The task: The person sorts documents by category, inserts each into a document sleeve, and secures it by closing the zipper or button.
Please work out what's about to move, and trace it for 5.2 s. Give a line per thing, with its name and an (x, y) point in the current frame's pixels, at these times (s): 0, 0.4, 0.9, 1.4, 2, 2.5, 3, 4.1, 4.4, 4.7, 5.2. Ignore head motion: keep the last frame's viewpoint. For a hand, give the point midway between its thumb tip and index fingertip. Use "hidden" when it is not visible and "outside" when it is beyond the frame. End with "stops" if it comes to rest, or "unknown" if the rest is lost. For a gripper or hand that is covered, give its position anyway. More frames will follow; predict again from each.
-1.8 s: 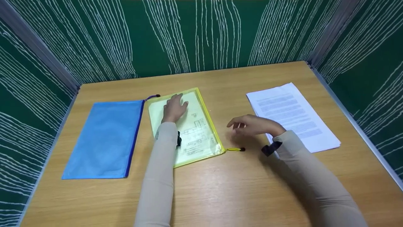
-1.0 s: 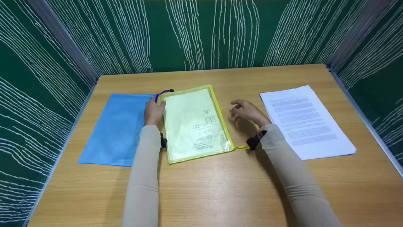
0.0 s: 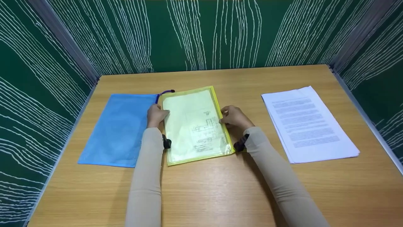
yellow zipper document sleeve: (195, 125) (194, 126) (194, 125) (200, 123) (212, 120) (225, 119) (236, 120) (244, 123) stops
left hand: (173, 111) (170, 113) (173, 111) (179, 106) (191, 101) (203, 100) (213, 100) (222, 112) (221, 111) (219, 106) (202, 99)
right hand: (227, 116) (228, 118) (228, 119) (235, 115) (247, 114) (260, 115) (272, 116) (279, 120) (279, 121) (279, 119) (290, 104)

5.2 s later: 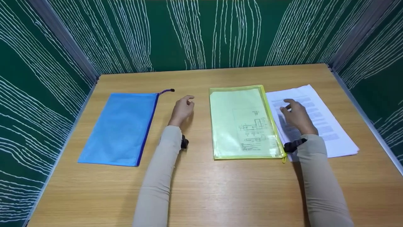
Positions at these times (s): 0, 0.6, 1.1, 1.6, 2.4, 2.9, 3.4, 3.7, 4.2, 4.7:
blue zipper document sleeve: (122, 128) (122, 128) (122, 128) (122, 127) (125, 128) (129, 128) (135, 128) (140, 128) (147, 127) (153, 126)
stack of white printed papers: (312, 119) (312, 119) (312, 119) (312, 119) (305, 120) (307, 119) (308, 115) (307, 113) (298, 111) (282, 111)
left hand: (202, 98) (174, 99) (163, 106) (161, 109) (164, 110) (168, 109) (174, 109) (178, 109) (186, 109) (194, 111)
right hand: (290, 102) (314, 103) (325, 110) (327, 116) (344, 115) (347, 116) (351, 110) (345, 109) (331, 105) (313, 105)

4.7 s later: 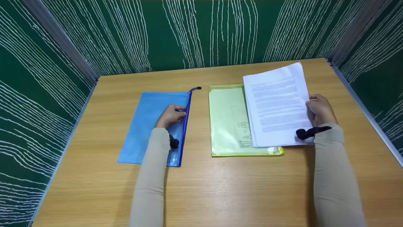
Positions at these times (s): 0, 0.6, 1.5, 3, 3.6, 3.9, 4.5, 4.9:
blue zipper document sleeve: (152, 125) (156, 127) (176, 127) stops
stack of white printed papers: (278, 107) (268, 104) (254, 106) (233, 118) (234, 119) (232, 118) (230, 121) (229, 121)
left hand: (194, 109) (196, 106) (202, 103) stops
right hand: (313, 100) (301, 99) (285, 100) (265, 107) (264, 107) (263, 106) (259, 107) (257, 109)

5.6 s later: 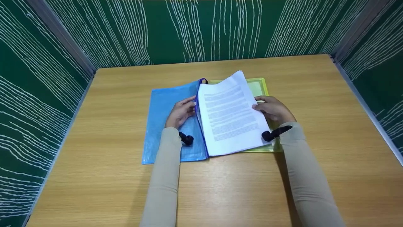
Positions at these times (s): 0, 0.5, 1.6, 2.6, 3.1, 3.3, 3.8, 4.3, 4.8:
stack of white printed papers: (229, 115) (228, 114) (223, 115) (220, 115) (217, 115) (215, 115) stops
right hand: (260, 102) (260, 101) (254, 105) (248, 107) (244, 108) (241, 109) (241, 111) (241, 113) (237, 113)

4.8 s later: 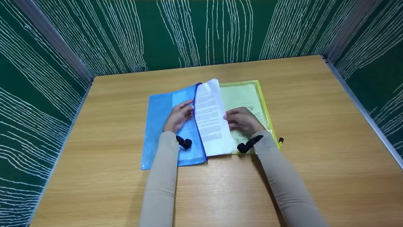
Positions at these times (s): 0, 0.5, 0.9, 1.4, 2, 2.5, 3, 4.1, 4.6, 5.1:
stack of white printed papers: (208, 119) (206, 119) (205, 120) (206, 120) (204, 120) (203, 121) (202, 121) (200, 120) stops
right hand: (232, 115) (228, 116) (227, 118) (227, 119) (223, 118) (220, 119) (216, 119) (212, 118) stops

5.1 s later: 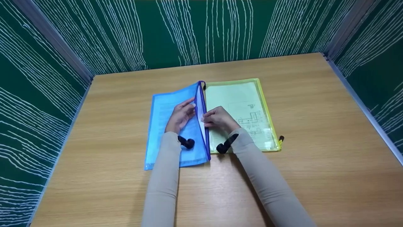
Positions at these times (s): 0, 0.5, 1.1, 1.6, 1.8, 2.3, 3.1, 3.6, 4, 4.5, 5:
left hand: (204, 100) (204, 101) (205, 103) (206, 103) (208, 104) (211, 106) (205, 99) stops
right hand: (210, 118) (208, 119) (212, 117) (220, 114) (223, 111) (223, 109) (225, 103) (223, 96) (221, 88) (215, 83) (213, 87)

